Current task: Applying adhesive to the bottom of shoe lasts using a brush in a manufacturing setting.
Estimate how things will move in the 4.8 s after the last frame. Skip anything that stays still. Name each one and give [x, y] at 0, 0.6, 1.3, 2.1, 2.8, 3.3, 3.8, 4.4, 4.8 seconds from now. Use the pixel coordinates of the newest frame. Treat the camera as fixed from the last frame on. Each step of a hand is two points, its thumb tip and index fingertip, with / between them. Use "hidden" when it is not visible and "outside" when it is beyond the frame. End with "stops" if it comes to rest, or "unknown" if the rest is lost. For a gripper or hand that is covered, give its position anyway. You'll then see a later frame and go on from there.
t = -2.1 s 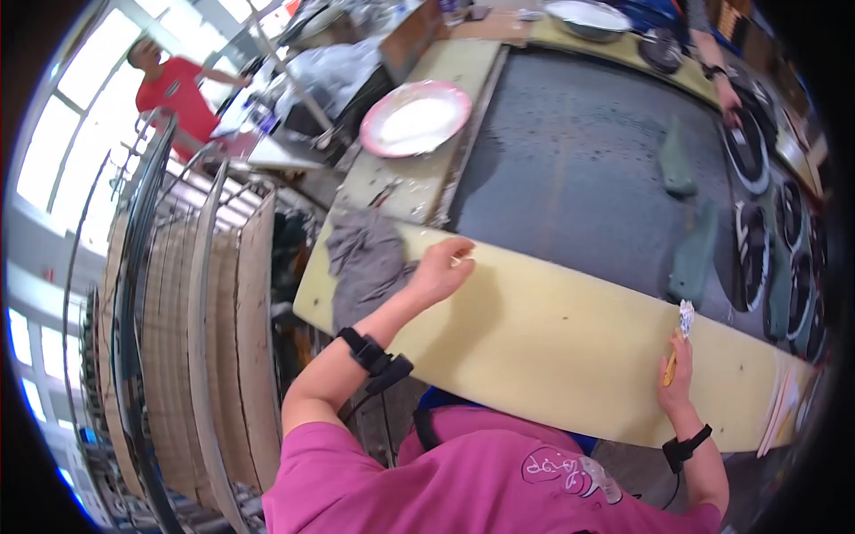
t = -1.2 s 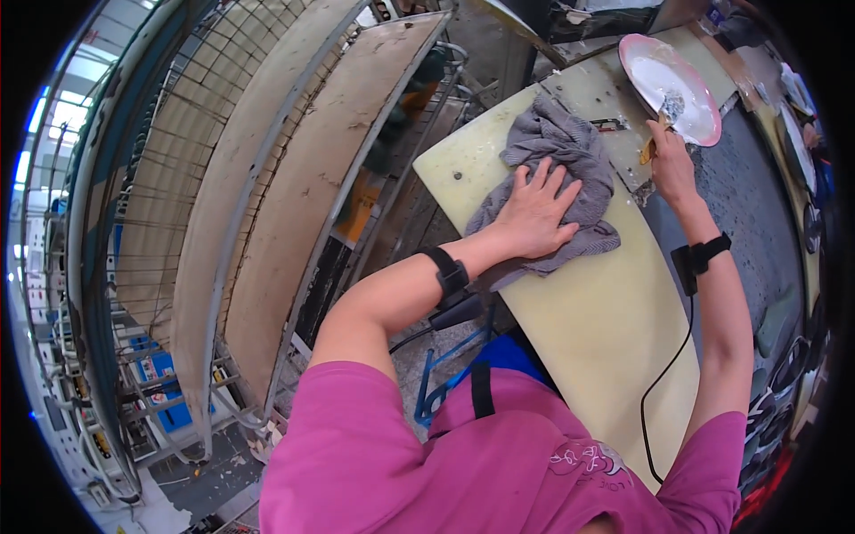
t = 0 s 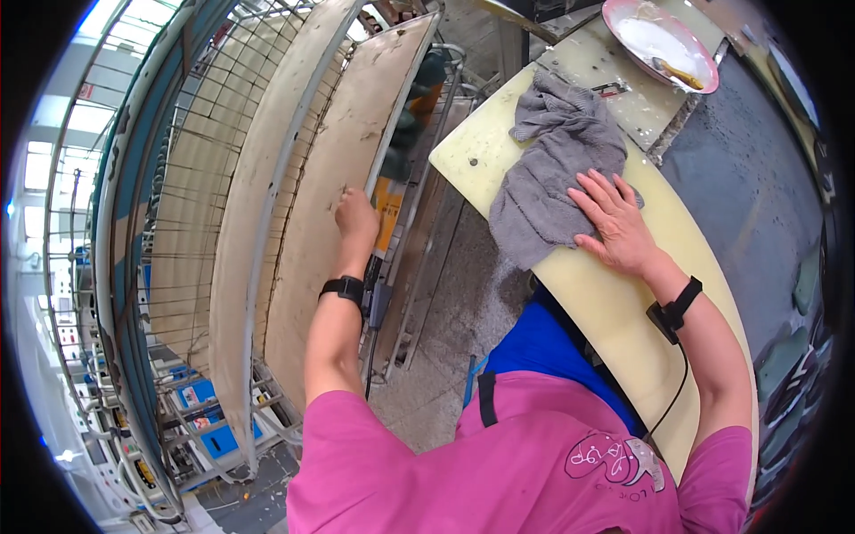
blue-green shoe last: hidden hidden hidden [421, 276] [679, 327] [673, 315] [674, 311] [671, 323] [671, 323]
olive-green shoe last: hidden hidden hidden hidden hidden [349, 253] [368, 260] [401, 274] [670, 388]
left hand: [371, 209]/[355, 198] [358, 262]/[352, 248] [394, 197]/[382, 210] [425, 325]/[416, 288] [490, 263]/[496, 251] [359, 266]/[338, 267] [358, 261]/[358, 250] [372, 291]/[388, 281] [601, 435]/[623, 372]
right hand: [581, 237]/[574, 188] [577, 220]/[574, 178] [587, 239]/[584, 193] [570, 230]/[583, 177] [687, 396]/[712, 378] [698, 360]/[722, 326] [695, 353]/[723, 319] [683, 341]/[714, 305] [682, 448]/[724, 390]

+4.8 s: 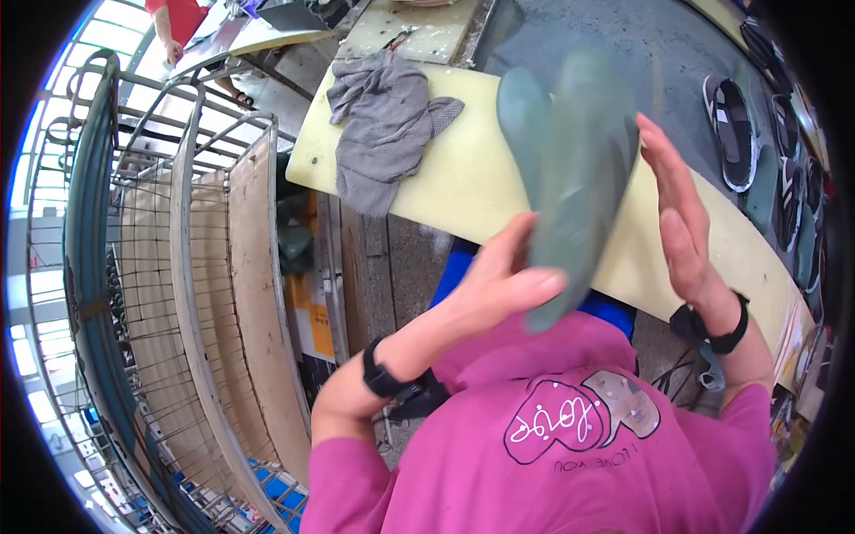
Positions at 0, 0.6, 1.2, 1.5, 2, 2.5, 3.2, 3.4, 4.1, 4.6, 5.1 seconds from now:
blue-green shoe last: [525, 127] [558, 153] [677, 226] stops
olive-green shoe last: [584, 180] [638, 195] [716, 206] [715, 203] [714, 197] stops
olive-green shoe last: hidden hidden [302, 240] [302, 240] [303, 237] [324, 278] [555, 168] [553, 170] [556, 168] [593, 178] [593, 178]
blue-green shoe last: hidden hidden hidden hidden hidden hidden [295, 257] [295, 269] [310, 264] [371, 295] [513, 175]
left hand: [559, 278]/[548, 224] [598, 193]/[550, 130] [377, 200]/[376, 191] [306, 245]/[306, 250] [299, 243]/[299, 247] [325, 333]/[334, 308] [363, 257]/[367, 255] [300, 284]/[292, 288] [319, 277]/[316, 281] [334, 361]/[348, 341] [505, 253]/[454, 171]
right hand: [659, 211]/[641, 132] [656, 212]/[653, 163] [699, 193]/[698, 150] [568, 229]/[523, 166] [565, 228]/[511, 164] [502, 230]/[459, 175] [594, 188]/[568, 183] [591, 186]/[564, 182] [582, 194]/[563, 192] [600, 203]/[557, 165] [514, 211]/[500, 145]

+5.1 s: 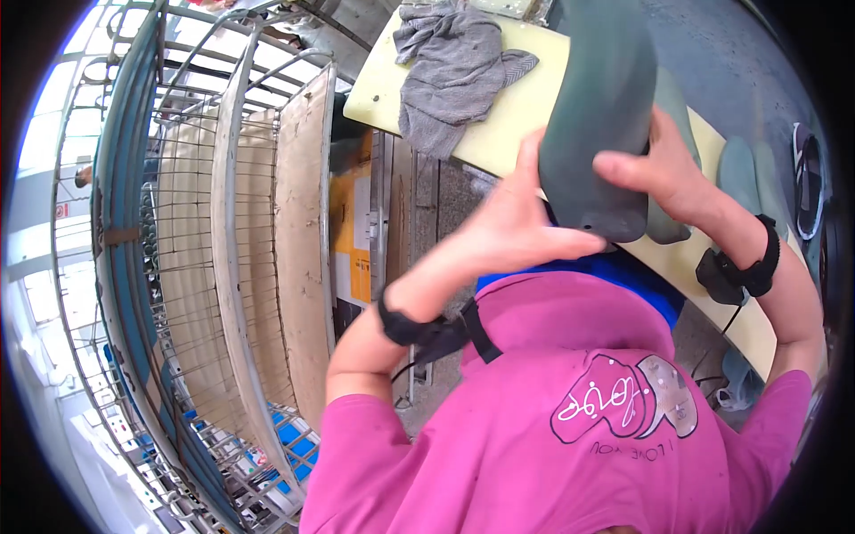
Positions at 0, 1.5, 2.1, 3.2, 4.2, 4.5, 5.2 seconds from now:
blue-green shoe last: [600, 120] [540, 112] [549, 72] stops
olive-green shoe last: hidden hidden [404, 185] [680, 140] [629, 99] [625, 89] [624, 100]
left hand: [580, 204]/[534, 113] [361, 153]/[359, 148] [310, 183]/[313, 162] [649, 158]/[654, 118] [645, 145]/[613, 89] [650, 149]/[614, 93] [630, 119]/[611, 92]
right hand: [596, 160]/[581, 96] [586, 134]/[540, 97] [555, 154]/[513, 72] [736, 204]/[748, 174] outside outside outside

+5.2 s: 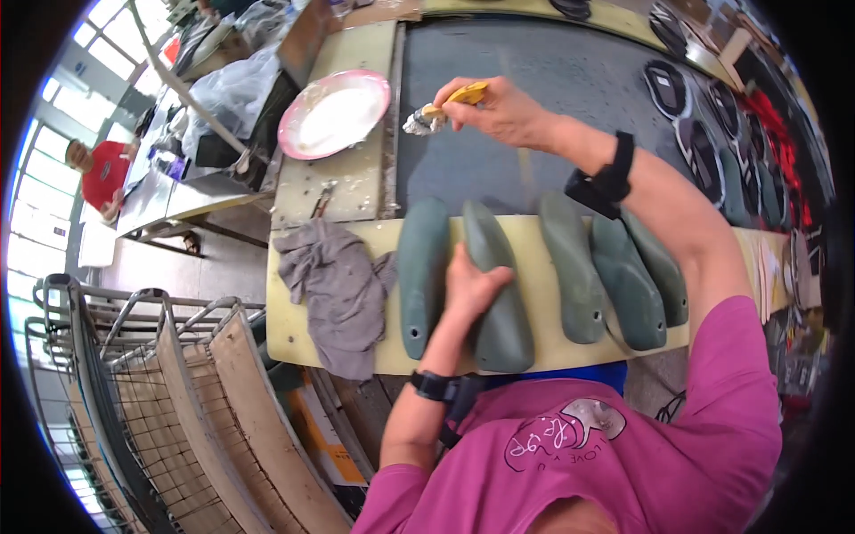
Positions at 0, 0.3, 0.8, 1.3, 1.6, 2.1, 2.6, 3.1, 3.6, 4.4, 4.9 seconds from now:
yellow-handled glue brush: [445, 105] [658, 159] [702, 231] [672, 265] [673, 272] [674, 272] [680, 250] [683, 228] [654, 259] [665, 248] [700, 231]
olive-green shoe last: [572, 267] [572, 267] [572, 267] [572, 267] [572, 267] [572, 267] [572, 267] [572, 267] [572, 267] [529, 277] [582, 281]
olive-green shoe last: [497, 287] [535, 282] [624, 196] [623, 160] [645, 156] [656, 120] stops
left hand: [509, 271]/[486, 247] [538, 267]/[529, 231] [633, 172]/[624, 165] [633, 137]/[613, 122] [649, 207]/[652, 163] [635, 172]/[647, 159] [474, 184]/[467, 167] [426, 269]/[412, 233] [422, 276]/[412, 228] [543, 271]/[514, 240] [586, 289]/[585, 250]
right hand: [451, 112]/[443, 112] [653, 168]/[634, 159] [695, 246]/[695, 233] [663, 292]/[666, 274] [664, 297]/[669, 278] [664, 294]/[669, 279] [674, 270]/[677, 257] [687, 239]/[686, 238] [640, 279]/[646, 272] [665, 259]/[667, 260] [693, 239]/[685, 237]

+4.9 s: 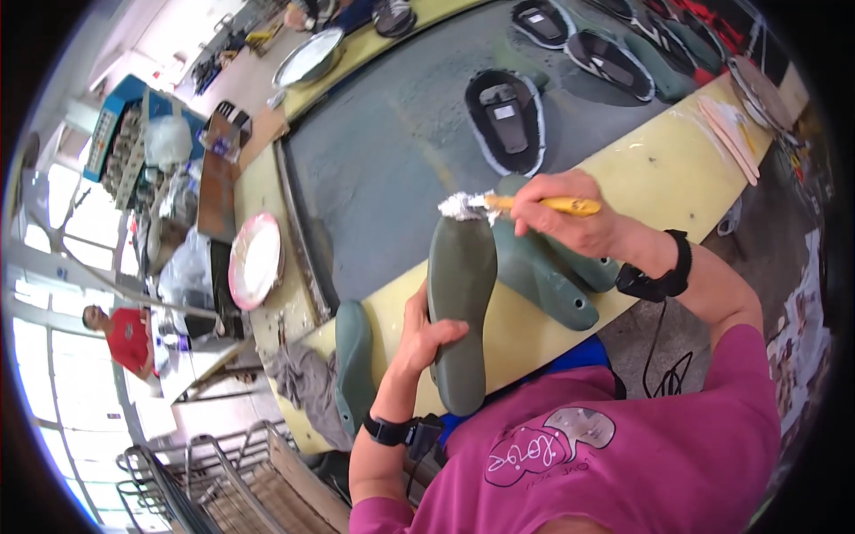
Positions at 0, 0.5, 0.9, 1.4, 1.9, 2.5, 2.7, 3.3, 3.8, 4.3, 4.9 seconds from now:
yellow-handled glue brush: [514, 204] [641, 185] [648, 187] [649, 191] [649, 184] [619, 184] [550, 167] [502, 192] [528, 201] [570, 215] [578, 221]
blue-green shoe last: [541, 278] [541, 278] [541, 278] [541, 278] [541, 278] [523, 266] [514, 272] [449, 301] [451, 282] [451, 171] [426, 95]
olive-green shoe last: [461, 310] [540, 152] [584, 123] [569, 83] [588, 111] [602, 89] stops
left hand: [456, 321]/[457, 276] [540, 122]/[544, 129] [575, 86]/[576, 95] [556, 53]/[549, 58] [552, 83]/[549, 81] [588, 285]/[563, 261] [545, 289]/[519, 256] [461, 285]/[442, 268] [448, 284]/[455, 254] [460, 161]/[431, 153] [465, 134]/[445, 105]
right hand: [529, 209]/[524, 210] [634, 212]/[635, 193] [642, 212]/[644, 196] [645, 215]/[645, 200] [642, 207]/[639, 191] [624, 205]/[615, 194] [565, 188]/[550, 180] [516, 211]/[509, 206] [533, 205]/[535, 209] [577, 243]/[570, 231] [585, 244]/[578, 232]

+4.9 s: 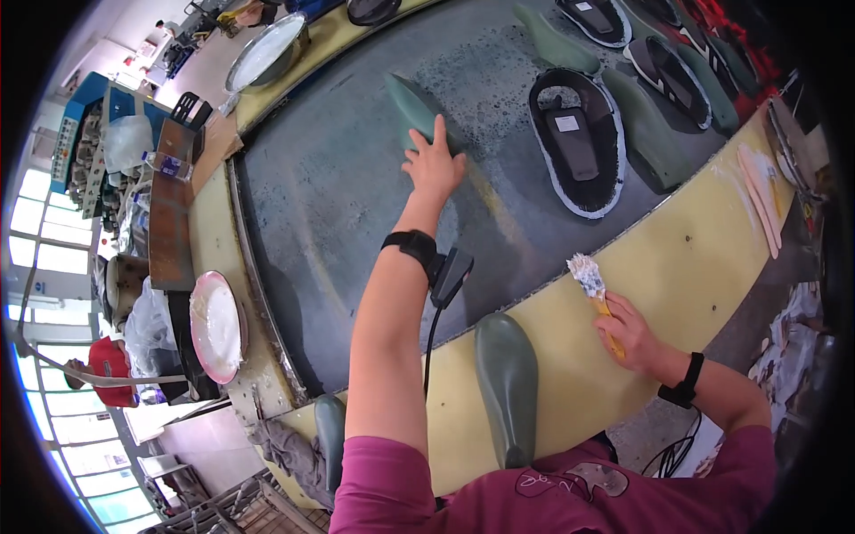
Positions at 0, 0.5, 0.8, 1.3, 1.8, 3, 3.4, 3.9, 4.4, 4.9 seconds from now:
yellow-handled glue brush: [600, 304] [599, 285] [602, 296] [571, 352] [604, 292] [618, 256] [503, 338] [448, 367] [451, 366] [429, 375]
blue-green shoe last: [421, 113] [439, 109] stops
olive-green shoe last: [508, 387] [508, 387] [488, 398] [479, 409] [486, 360] [529, 215] stops
dark green shoe last: hidden hidden hidden hidden hidden hidden [327, 494] [327, 494] [335, 489] [354, 510]
left hand: [469, 164]/[445, 124] [542, 423]/[556, 386] [484, 413]/[473, 373] [487, 413]/[481, 357] [484, 345]/[493, 316] [354, 473]/[330, 466] [359, 497]/[358, 495] [335, 483]/[343, 483] [341, 489]/[347, 485] [355, 496]/[365, 491]
right hand: [603, 331]/[598, 322] [598, 313]/[595, 301] [600, 314]/[598, 305] [580, 362]/[570, 353] [603, 319]/[602, 310] [623, 277]/[613, 263] [530, 348]/[506, 356] [476, 376]/[454, 387] [476, 380]/[450, 390] [457, 389]/[432, 396]

